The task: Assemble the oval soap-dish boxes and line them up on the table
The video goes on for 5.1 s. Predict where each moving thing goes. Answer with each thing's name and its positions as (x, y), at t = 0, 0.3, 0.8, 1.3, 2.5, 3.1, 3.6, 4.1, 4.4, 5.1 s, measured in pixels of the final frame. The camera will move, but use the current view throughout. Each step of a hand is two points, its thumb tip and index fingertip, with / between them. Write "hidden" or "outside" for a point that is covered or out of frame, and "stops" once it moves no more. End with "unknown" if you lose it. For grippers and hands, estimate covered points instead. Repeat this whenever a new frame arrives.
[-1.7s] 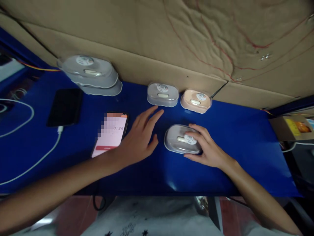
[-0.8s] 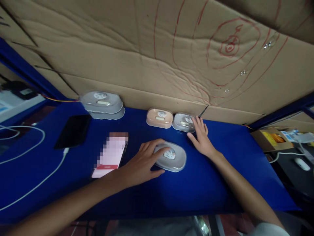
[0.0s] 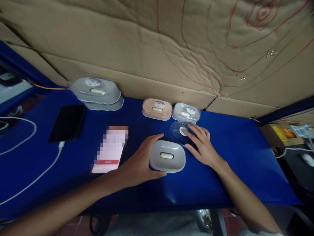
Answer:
gray oval soap-dish body: (167, 157) (165, 155) (196, 129) (164, 154) (162, 157) (160, 158) (161, 157) (182, 155) (204, 146) (200, 118)
peach oval soap-dish body: (157, 109) (157, 109) (157, 109) (157, 109) (157, 109) (157, 109) (157, 109) (157, 109) (160, 110) (168, 150)
clear oval lid with sticker: (182, 132) (183, 133) (183, 133) (183, 133) (165, 155) (163, 156) (164, 155) (184, 148) (204, 143) (201, 115)
clear oval lid with sticker: (158, 107) (158, 107) (158, 107) (158, 107) (158, 107) (158, 107) (158, 107) (158, 107) (161, 108) (169, 148)
cream oval drip tray: (167, 156) (165, 153) (165, 155) (166, 152) (163, 154) (164, 154) (164, 155) (190, 147) (200, 145) (199, 119)
cream oval drip tray: (157, 109) (157, 109) (157, 109) (157, 109) (157, 109) (157, 109) (157, 109) (157, 109) (162, 111) (165, 139)
left hand: (166, 173)/(162, 136) (168, 173)/(162, 134) (162, 148)/(162, 144) (155, 137)/(167, 140) (154, 136)/(161, 140) (155, 137)/(163, 141) (155, 138)/(163, 141) (162, 137)/(165, 134) (160, 119)/(163, 107) (161, 161)/(172, 149)
right hand: (185, 148)/(182, 132) (171, 176)/(164, 156) (207, 140)/(195, 125) (174, 168)/(167, 153) (173, 171)/(168, 154) (174, 170)/(166, 157) (173, 171)/(166, 154) (188, 160)/(182, 141) (203, 156)/(205, 138) (206, 122)/(210, 109)

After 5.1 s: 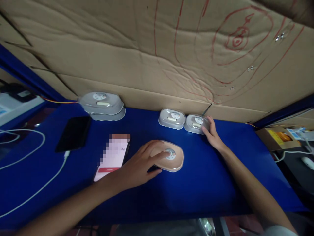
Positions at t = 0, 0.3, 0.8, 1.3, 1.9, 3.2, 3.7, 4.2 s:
gray oval soap-dish body: (197, 125) (185, 122) (182, 122) stops
peach oval soap-dish body: (167, 157) (169, 161) (167, 162) (166, 162) (189, 137) (157, 145) (162, 159) (167, 158)
clear oval lid with sticker: (197, 121) (186, 120) (183, 119) stops
clear oval lid with sticker: (168, 155) (170, 159) (181, 142) (180, 140) (172, 139) (181, 141) (164, 157) (168, 156)
cream oval drip tray: (196, 125) (186, 123) stops
cream oval drip tray: (163, 145) (166, 160) (167, 161) (166, 160) (161, 161) (157, 144) (165, 158) (168, 157)
left hand: (160, 168)/(171, 155) (159, 172)/(169, 151) (164, 177)/(162, 143) (162, 175)/(161, 143) (157, 153)/(159, 144) (145, 135)/(155, 134) (155, 146)/(168, 146) (156, 146)/(167, 147)
right hand: (203, 128)/(206, 116) (188, 145)/(189, 125) (182, 155)/(182, 135) (181, 151)/(182, 136) (197, 149)/(184, 139) (180, 152)/(181, 134) (172, 180)/(165, 163) (168, 179)/(168, 152)

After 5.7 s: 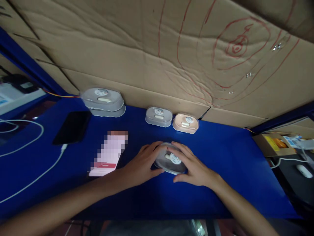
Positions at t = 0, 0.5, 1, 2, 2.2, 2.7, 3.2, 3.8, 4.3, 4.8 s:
gray oval soap-dish body: (170, 160) (169, 167) (177, 146) (160, 159) (160, 154) (161, 158) (167, 163) (220, 135) (187, 122) (187, 122)
gray oval soap-dish body: (158, 117) (158, 117) (158, 117) (158, 117) (158, 117) (158, 117) (158, 117) (165, 145) (170, 166) (168, 164)
clear oval lid with sticker: (171, 158) (182, 140) (185, 140) (185, 140) (183, 140) (162, 156) (168, 160) (221, 133) (187, 120) (187, 120)
clear oval lid with sticker: (159, 115) (159, 115) (159, 115) (159, 115) (159, 115) (159, 115) (159, 115) (165, 142) (172, 163) (186, 141)
cream oval drip tray: (169, 157) (168, 166) (162, 171) (161, 158) (160, 154) (164, 158) (168, 161) (221, 137) (186, 123) (186, 123)
cream oval drip tray: (159, 117) (159, 117) (159, 117) (159, 117) (159, 117) (159, 117) (159, 117) (164, 144) (166, 152) (168, 163)
left hand: (162, 170)/(169, 150) (163, 181)/(165, 149) (162, 166)/(159, 138) (159, 155)/(157, 141) (157, 148)/(156, 141) (155, 145)/(161, 143) (159, 147)/(163, 143) (156, 150)/(163, 141) (163, 179)/(171, 151) (162, 180)/(163, 147)
right hand: (173, 176)/(170, 147) (185, 149)/(184, 138) (177, 164)/(174, 152) (168, 175)/(165, 152) (181, 151)/(184, 134) (167, 179)/(165, 155) (169, 179)/(169, 154) (221, 143)/(224, 131) (173, 165)/(172, 138) (182, 152)/(180, 137)

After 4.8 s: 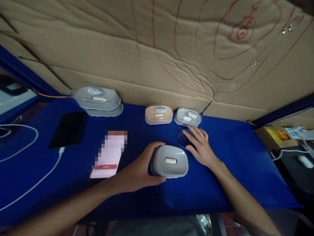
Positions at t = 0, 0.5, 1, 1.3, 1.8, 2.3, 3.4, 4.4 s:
gray oval soap-dish body: (170, 162) (189, 130) (166, 149) (168, 157) (168, 160) (166, 156) (188, 149) (182, 120)
peach oval soap-dish body: (158, 115) (158, 115) (158, 115) (158, 115) (158, 115) (158, 115) (158, 115) (173, 159)
clear oval lid with sticker: (188, 138) (190, 139) (191, 141) (191, 141) (191, 141) (175, 150) (189, 146) (182, 117)
clear oval lid with sticker: (159, 112) (159, 112) (159, 112) (159, 112) (159, 112) (159, 112) (159, 112) (174, 157)
cream oval drip tray: (171, 161) (162, 149) (164, 149) (170, 156) (169, 159) (167, 155) (189, 149) (182, 121)
cream oval drip tray: (159, 115) (159, 115) (159, 115) (159, 115) (159, 115) (159, 115) (159, 115) (175, 159)
left hand: (165, 178)/(165, 144) (160, 150)/(156, 132) (154, 143)/(159, 135) (160, 154)/(161, 138) (160, 151)/(165, 143) (155, 143)/(164, 142) (162, 136)/(164, 120) (171, 172)/(165, 141)
right hand: (185, 149)/(182, 134) (193, 146)/(186, 136) (172, 166)/(163, 155) (172, 175)/(174, 144) (178, 179)/(176, 142) (179, 169)/(178, 142) (186, 161)/(188, 140) (177, 176)/(174, 142)

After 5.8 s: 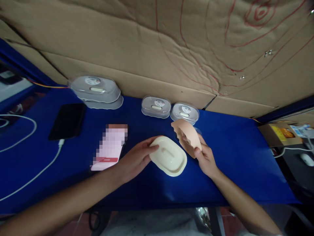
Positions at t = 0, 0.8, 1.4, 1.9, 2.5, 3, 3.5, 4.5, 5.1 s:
peach oval soap-dish body: (187, 137) (166, 148) (217, 124) (210, 121) (207, 119) (207, 119) (190, 142) (171, 159) (170, 158)
clear oval lid with sticker: hidden (188, 135) (188, 135) (189, 141) (173, 155) (213, 113) (194, 141) (176, 159) (177, 158)
cream oval drip tray: (168, 156) (169, 148) (218, 125) (212, 121) (207, 119) (207, 119) (192, 143) (175, 159) (174, 158)
left hand: (162, 147)/(163, 137) (155, 138)/(163, 134) (167, 157)/(172, 141) (177, 154)/(185, 142) (165, 166)/(171, 143) (167, 153)/(170, 139) (173, 169)/(172, 137) (174, 184)/(170, 143) (172, 185)/(170, 141)
right hand: (192, 153)/(181, 145) (170, 166)/(166, 149) (212, 137)/(219, 123) (212, 129)/(209, 122) (169, 175)/(167, 141) (210, 119)/(216, 105) (188, 156)/(195, 131) (171, 183)/(174, 148) (170, 186)/(177, 146)

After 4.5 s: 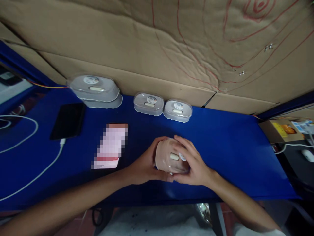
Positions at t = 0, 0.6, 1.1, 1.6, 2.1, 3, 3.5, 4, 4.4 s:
gray oval soap-dish body: (149, 105) (149, 105) (149, 105) (149, 105) (149, 105) (147, 116) (169, 151) (166, 155) (166, 150)
gray oval soap-dish body: (178, 111) (178, 111) (178, 111) (178, 111) (178, 111) (174, 111) (169, 108) stops
peach oval soap-dish body: (170, 157) (169, 156) (170, 155) (206, 138) (203, 120) (203, 112) (197, 112) stops
clear oval lid with sticker: (149, 102) (149, 102) (149, 102) (149, 102) (149, 102) (148, 114) (171, 149) (180, 136) (186, 128)
clear oval lid with sticker: (178, 109) (178, 109) (178, 109) (178, 109) (178, 109) (175, 108) (169, 105) stops
clear oval lid with sticker: (175, 157) (176, 156) (176, 154) (208, 137) (205, 118) (204, 109) (198, 109) stops
cream oval drip tray: (150, 105) (150, 105) (150, 105) (150, 105) (150, 105) (147, 117) (157, 135) (166, 154) (166, 150)
cream oval drip tray: (178, 111) (178, 111) (178, 111) (178, 111) (178, 111) (174, 112) (169, 108) stops
cream oval drip tray: (174, 157) (173, 156) (172, 157) (206, 140) (203, 122) (203, 114) (197, 111) stops
left hand: (174, 181)/(170, 141) (172, 182)/(170, 139) (173, 176)/(169, 139) (148, 118)/(150, 100) (121, 102)/(123, 86) (145, 124)/(152, 114) (162, 161)/(176, 141) (157, 167)/(165, 137) (165, 164)/(161, 131)
right hand: (171, 180)/(173, 145) (170, 183)/(176, 144) (172, 179)/(174, 142) (206, 147)/(206, 134) (204, 129)/(204, 117) (180, 130)/(178, 116) (168, 162)/(167, 133) (179, 146)/(177, 131) (170, 169)/(167, 150)

